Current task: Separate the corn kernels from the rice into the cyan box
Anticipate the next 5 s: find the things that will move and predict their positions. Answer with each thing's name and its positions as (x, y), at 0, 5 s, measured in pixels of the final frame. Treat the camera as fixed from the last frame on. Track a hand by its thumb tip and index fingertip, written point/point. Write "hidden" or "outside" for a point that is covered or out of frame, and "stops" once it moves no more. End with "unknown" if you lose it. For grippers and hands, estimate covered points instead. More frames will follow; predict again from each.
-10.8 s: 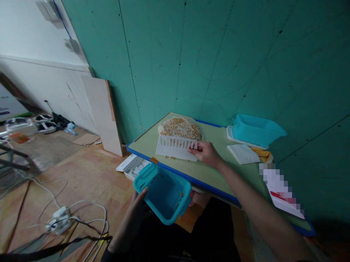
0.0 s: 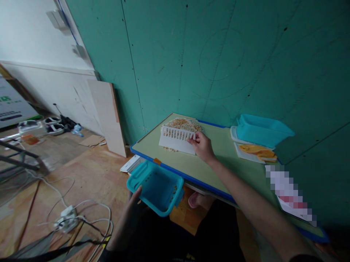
cyan plastic box with latches: (156, 187) (165, 192)
white slotted plastic divider: (178, 140) (189, 168)
left hand: (144, 194)/(139, 179) (147, 185)/(152, 181)
right hand: (183, 138)/(192, 139) (201, 170)/(206, 172)

